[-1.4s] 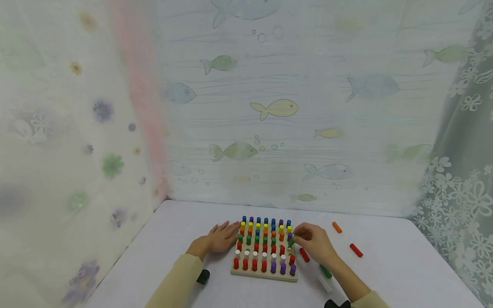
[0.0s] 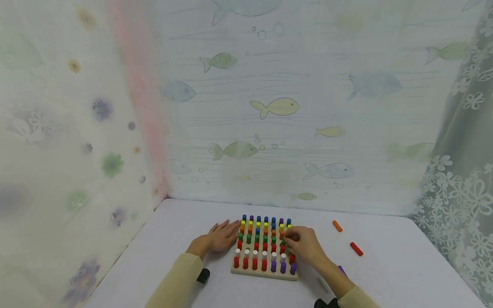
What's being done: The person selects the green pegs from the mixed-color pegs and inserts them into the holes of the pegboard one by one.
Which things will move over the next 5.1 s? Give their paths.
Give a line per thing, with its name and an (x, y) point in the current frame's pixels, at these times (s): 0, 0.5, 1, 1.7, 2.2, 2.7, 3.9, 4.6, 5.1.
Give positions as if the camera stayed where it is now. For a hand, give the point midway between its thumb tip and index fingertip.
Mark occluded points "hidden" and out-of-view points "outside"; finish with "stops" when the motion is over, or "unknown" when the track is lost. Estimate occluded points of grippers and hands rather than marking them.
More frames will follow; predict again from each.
right hand: (281, 238) (278, 239) (277, 240) (288, 238) (302, 237) (305, 239) (299, 235) (295, 231) (292, 232)

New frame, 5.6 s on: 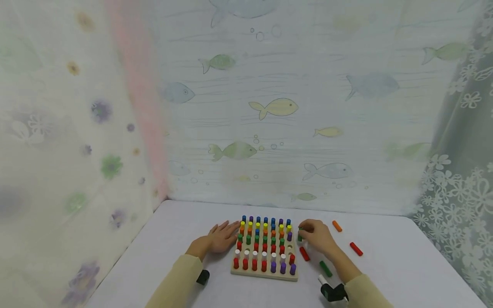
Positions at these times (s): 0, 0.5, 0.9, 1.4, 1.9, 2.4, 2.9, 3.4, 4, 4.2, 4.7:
green wooden peg: (300, 237) (301, 236) (301, 236) (297, 239) (294, 243) stops
right hand: (296, 230) (300, 230) (301, 230) (297, 235) (291, 237) (289, 239) (287, 240) (285, 243) (289, 241) (294, 241) (310, 243)

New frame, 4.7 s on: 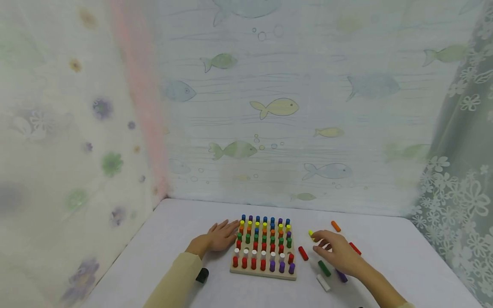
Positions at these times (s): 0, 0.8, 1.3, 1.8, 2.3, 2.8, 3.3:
green wooden peg: (324, 269) (324, 269) (322, 267) (317, 264) (316, 263) (310, 251) hidden
right hand: (308, 243) (318, 257) (314, 263) (310, 263) (309, 258) (308, 245) unknown

